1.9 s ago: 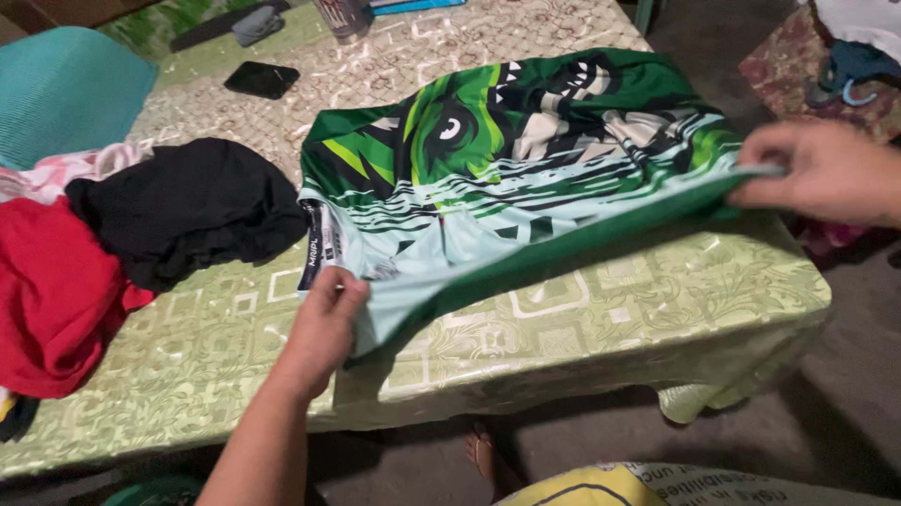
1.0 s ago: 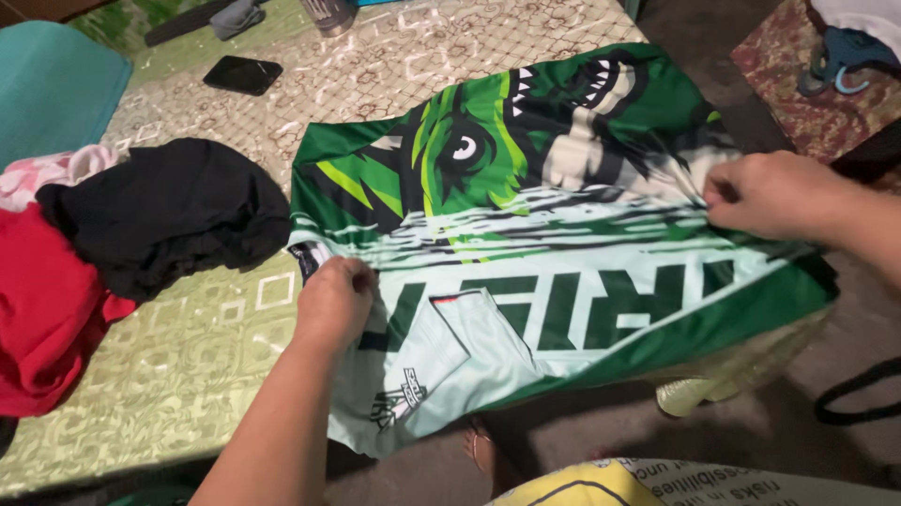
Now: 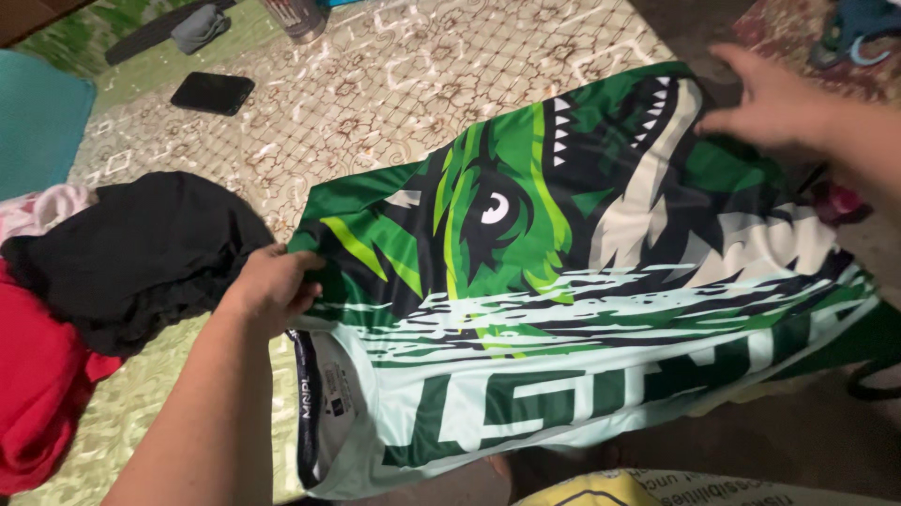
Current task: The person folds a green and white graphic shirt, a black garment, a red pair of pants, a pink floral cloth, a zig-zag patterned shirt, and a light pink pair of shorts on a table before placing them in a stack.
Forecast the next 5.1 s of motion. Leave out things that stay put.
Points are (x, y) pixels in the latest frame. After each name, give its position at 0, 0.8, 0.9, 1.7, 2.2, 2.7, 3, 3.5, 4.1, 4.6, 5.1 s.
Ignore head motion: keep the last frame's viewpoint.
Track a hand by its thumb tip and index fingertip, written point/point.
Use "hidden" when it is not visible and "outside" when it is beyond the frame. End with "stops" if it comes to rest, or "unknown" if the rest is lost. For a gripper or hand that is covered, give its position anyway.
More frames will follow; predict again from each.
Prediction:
green and white graphic shirt: (549, 281) (534, 324) (535, 329) (440, 39) (491, 149) (518, 200) (523, 210) (494, 203) (477, 223) (508, 203) (511, 202)
left hand: (322, 260)/(315, 258) (237, 265)/(240, 250) (269, 281)/(252, 266) (209, 42)/(163, 23) (327, 310)/(325, 298) (315, 322)/(290, 336) (324, 342)/(306, 347) (300, 308)/(293, 317) (313, 319)/(294, 318) (321, 319)/(299, 323) (316, 324)/(302, 330)
right hand: (703, 131)/(723, 51) (665, 256)/(649, 199) (699, 285)/(687, 240) outside (712, 145)/(709, 110) (743, 197)/(733, 190) (780, 160)/(760, 172) (648, 158)/(641, 127) (434, 171)/(435, 130) (759, 223)/(754, 203) (776, 211)/(775, 190)

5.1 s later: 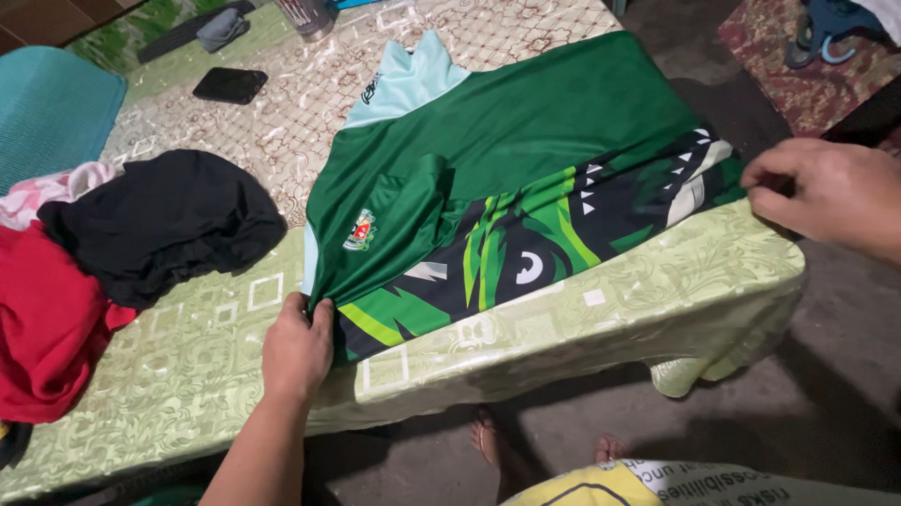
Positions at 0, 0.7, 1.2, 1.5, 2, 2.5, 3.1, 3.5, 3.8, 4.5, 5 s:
green and white graphic shirt: (507, 190) (517, 197) (532, 202) (521, 199) (499, 196) (468, 212) (483, 191) (517, 188) (522, 178) (496, 213) (518, 197)
left hand: (326, 300)/(313, 307) (325, 303)/(310, 304) (321, 294)/(316, 294) (332, 291)/(319, 302) (329, 296)/(321, 300) (343, 314)/(325, 313) (332, 301)/(333, 320) (342, 316)/(338, 283) (319, 258)/(325, 260) (337, 155)/(326, 167) (374, 103)/(367, 108)
right hand: (754, 200)/(755, 181) (699, 145)/(693, 115) (737, 177)/(733, 176) (692, 161)/(706, 158) (541, 172)/(546, 162) (422, 158)/(420, 149) (503, 270)/(490, 280) (515, 256)/(486, 214) (491, 241)/(491, 216) (528, 126)/(530, 94) (547, 98)/(542, 89)

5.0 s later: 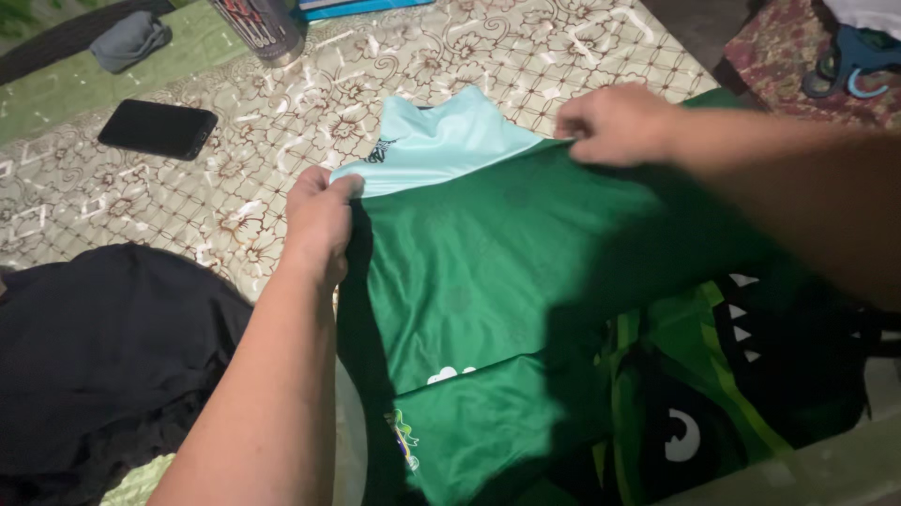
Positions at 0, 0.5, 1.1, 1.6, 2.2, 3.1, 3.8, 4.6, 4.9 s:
green and white graphic shirt: (563, 288) (579, 270) (548, 295) (533, 322) (549, 289) (595, 294) (631, 306) (653, 307) (643, 350)
left hand: (357, 181)/(348, 189) (323, 191)/(288, 182) (309, 376)/(320, 360) (312, 355)/(316, 333) (357, 340)/(329, 352) (507, 375)/(491, 336) (485, 376)/(482, 363) (681, 351)/(634, 273) (632, 300)/(605, 261)
right hand: (581, 155)/(569, 139) (754, 69)/(779, 59) (768, 178)/(745, 155) (513, 268)/(488, 240) (493, 346)/(475, 268) (783, 202)/(766, 167) (890, 188)/(880, 173) outside (831, 161)/(791, 176)

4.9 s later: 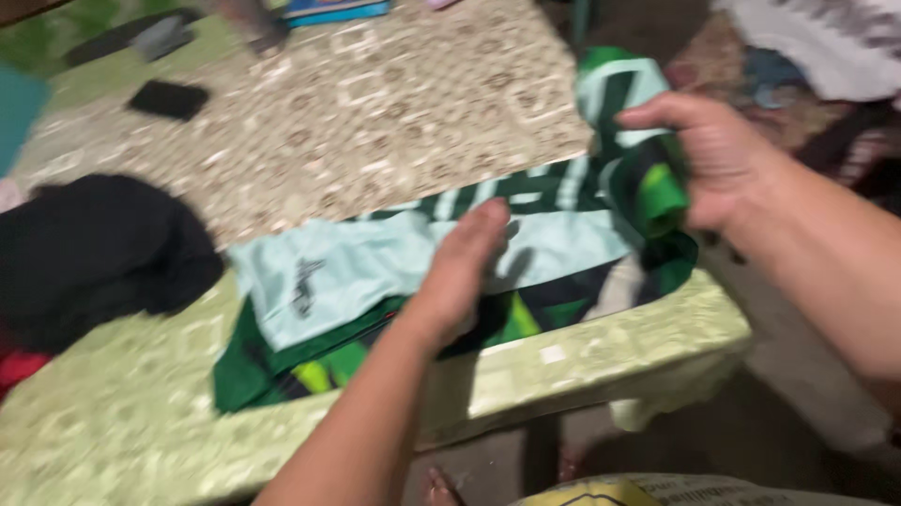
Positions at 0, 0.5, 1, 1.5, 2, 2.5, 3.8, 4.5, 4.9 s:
green and white graphic shirt: (514, 260) (388, 279) (392, 283) (323, 276) (330, 258) (303, 241) (435, 215) (431, 186) (464, 204)
left hand: (495, 211)/(502, 203) (230, 275)/(294, 271) (319, 295)/(299, 257) (373, 309)/(365, 281) (373, 309)/(362, 302) (350, 311)/(339, 300) (307, 261)/(278, 246) (306, 261)/(296, 248) (402, 256)/(403, 241)
right hand: (624, 115)/(607, 128) (351, 228)/(359, 215) (495, 232)/(515, 222) (295, 208)/(300, 210) (375, 208)/(380, 234) (324, 201)/(322, 209) (527, 170)/(540, 116) (381, 168)/(379, 180) (621, 62)/(568, 57)

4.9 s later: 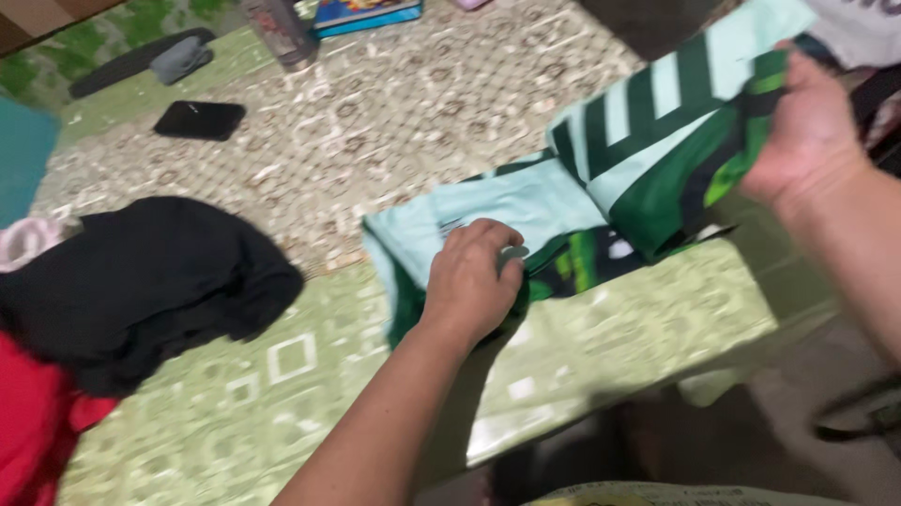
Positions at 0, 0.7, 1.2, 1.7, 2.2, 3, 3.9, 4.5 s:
green and white graphic shirt: (584, 204) (581, 247) (524, 270) (498, 273) (514, 259) (521, 270) (468, 126) (433, 80)
left hand: (514, 263)/(513, 246) (518, 294)/(485, 254) (550, 218)/(519, 196) (652, 212)/(593, 189) (634, 224)/(611, 194) (461, 219)/(498, 222) (344, 214)/(339, 209) (245, 208)/(248, 203)
right hand: (769, 41)/(710, 39) outside (758, 69)/(719, 69) (743, 143)/(738, 129) (740, 161)/(734, 158) (565, 177)/(531, 155) (436, 45)/(431, 40) (390, 142)/(355, 110)

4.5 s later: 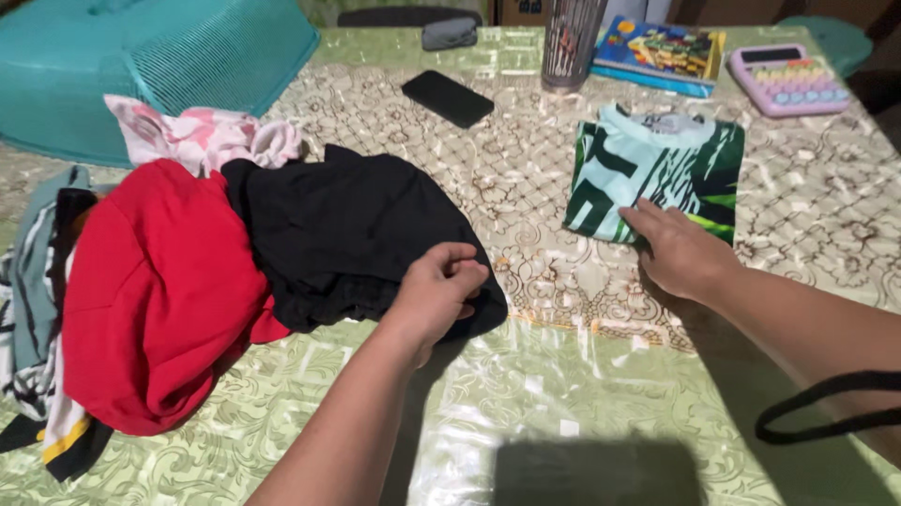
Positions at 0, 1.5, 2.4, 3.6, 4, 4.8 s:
green and white graphic shirt: (656, 176) (592, 196) stops
black shorts: (352, 239) (326, 236) (617, 225) outside (828, 352) (700, 327)
left hand: (483, 268)/(477, 255) (462, 253)/(460, 237) (563, 368)/(544, 286) outside (854, 390)/(862, 331) (629, 468)/(585, 424)
right hand: (638, 253)/(619, 204) (494, 250)/(494, 215) outside/(869, 165) unknown

